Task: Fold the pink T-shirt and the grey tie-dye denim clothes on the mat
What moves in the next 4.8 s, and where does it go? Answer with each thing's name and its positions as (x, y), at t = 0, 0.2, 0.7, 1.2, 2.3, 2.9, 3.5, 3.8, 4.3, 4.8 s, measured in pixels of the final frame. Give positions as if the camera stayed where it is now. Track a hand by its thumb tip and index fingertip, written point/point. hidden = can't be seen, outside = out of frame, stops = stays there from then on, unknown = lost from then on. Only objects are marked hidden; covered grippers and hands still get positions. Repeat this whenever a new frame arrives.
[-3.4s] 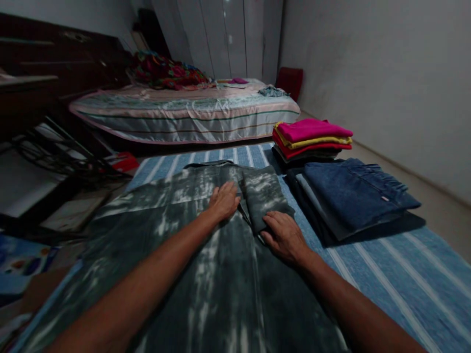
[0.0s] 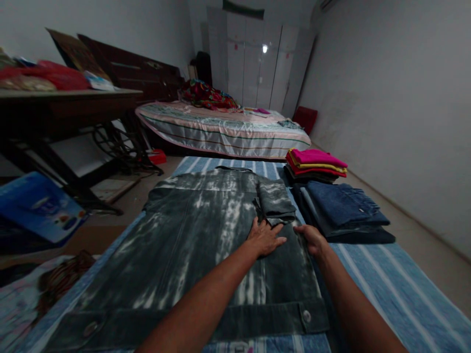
left hand: (286, 239)/(283, 226) (287, 241)/(283, 227) (290, 246)/(288, 232) (294, 249)/(293, 234) (295, 247)/(293, 232) (300, 276)/(297, 252) (301, 276)/(299, 252) (297, 282)/(297, 260) (283, 336)/(287, 298) (273, 297)/(280, 300)
right hand: (290, 227)/(291, 229) (292, 230)/(292, 230) (295, 245)/(298, 246) (302, 248)/(302, 247) (305, 270)/(297, 261) (306, 270)/(299, 261) (310, 330)/(296, 315) (316, 326)/(295, 317) (319, 295)/(296, 291) (313, 282)/(292, 266)

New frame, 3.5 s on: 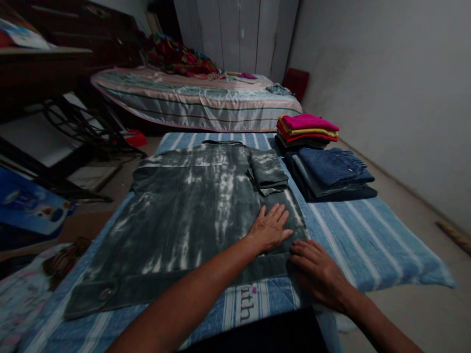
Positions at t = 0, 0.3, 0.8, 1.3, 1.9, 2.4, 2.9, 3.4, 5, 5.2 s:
grey tie-dye denim jacket: (208, 201) (208, 201) (208, 202) (208, 202) (211, 200) (209, 203) (207, 208) (204, 212) stops
left hand: (292, 232)/(289, 213) (289, 237)/(288, 220) (278, 276)/(280, 250) (268, 250)/(274, 251) (269, 255)/(270, 257) (217, 284)/(227, 275) (195, 291)/(215, 268) (198, 299)/(217, 266) (199, 292)/(209, 273) (198, 285)/(207, 277)
right hand: (300, 269)/(288, 261) (305, 266)/(287, 262) (307, 243)/(287, 243) (302, 234)/(284, 224) (288, 242)/(285, 244) (289, 239)/(287, 242) (288, 248)/(284, 254) (293, 260)/(284, 268) (298, 267)/(292, 272) (298, 265)/(291, 270)

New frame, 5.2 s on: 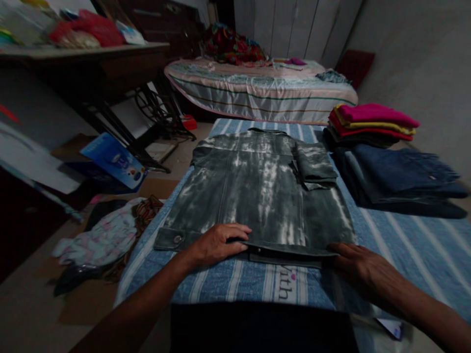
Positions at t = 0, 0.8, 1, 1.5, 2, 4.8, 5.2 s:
grey tie-dye denim jacket: (256, 186) (253, 188) (253, 188) (253, 188) (253, 188) hidden (256, 171)
left hand: (244, 249)/(250, 245) (237, 268)/(247, 254) (233, 268)/(244, 255) (231, 266)/(242, 255) (229, 264)/(241, 252) unknown
right hand: (340, 262)/(329, 264) (336, 277)/(323, 268) (329, 271)/(314, 263) (325, 271)/(310, 262) (322, 266)/(309, 260) unknown

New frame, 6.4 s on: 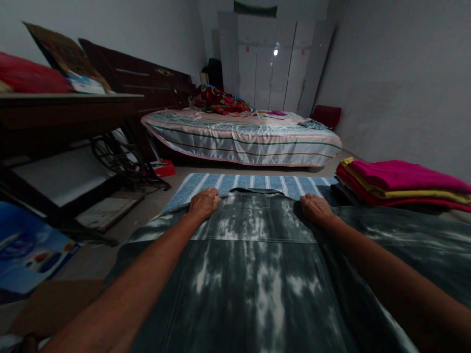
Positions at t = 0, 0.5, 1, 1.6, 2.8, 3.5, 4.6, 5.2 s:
grey tie-dye denim jacket: (250, 289) (250, 292) (249, 295) (248, 298) (250, 293) (249, 321) stops
left hand: (219, 199)/(218, 198) (221, 200)/(211, 197) (222, 199)/(207, 199) (211, 203)/(201, 204) (250, 221)/(246, 211) (275, 268)/(267, 242) outside outside
right hand: (305, 204)/(304, 205) (305, 205)/(304, 206) (307, 205)/(305, 206) (308, 205)/(305, 206) (299, 206)/(299, 206) (315, 269)/(312, 246) outside outside

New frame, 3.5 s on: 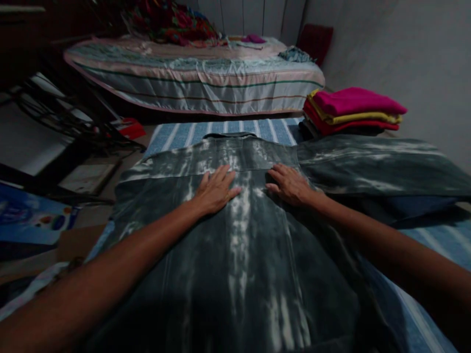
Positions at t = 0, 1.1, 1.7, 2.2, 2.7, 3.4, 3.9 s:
grey tie-dye denim jacket: (227, 216) (227, 216) (227, 216) (227, 216) (224, 218) (221, 207) (220, 210)
left hand: (239, 188)/(235, 174) (277, 307)/(270, 262) (268, 313)/(271, 272) (258, 292)/(267, 266) (256, 293)/(267, 269) (223, 253)/(231, 234) (268, 207)/(261, 213)
right hand: (269, 185)/(269, 173) (308, 271)/(304, 242) (356, 246)/(340, 229) outside/(468, 200) outside (264, 260)/(266, 268) (333, 222)/(322, 221)

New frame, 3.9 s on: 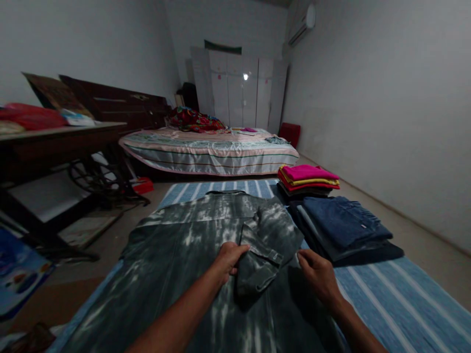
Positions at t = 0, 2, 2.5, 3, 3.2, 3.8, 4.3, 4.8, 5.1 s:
grey tie-dye denim jacket: (215, 263) (193, 275) (191, 275) (192, 278) (191, 282) (188, 287) (191, 275) stops
left hand: (252, 246)/(247, 252) (147, 222)/(143, 227) (150, 209)/(142, 209) (148, 220)/(143, 217) (147, 224)/(145, 221) (222, 248)/(224, 240) (227, 250)/(229, 240) (224, 252)/(228, 244) (219, 286)/(216, 279)
right hand: (298, 256)/(294, 258) (223, 294)/(218, 279) (223, 288)/(220, 275) (225, 292)/(219, 276) (224, 293)/(218, 279) (221, 291)/(217, 284) (221, 280)/(211, 278) (243, 272)/(239, 272) (245, 270)/(241, 271)

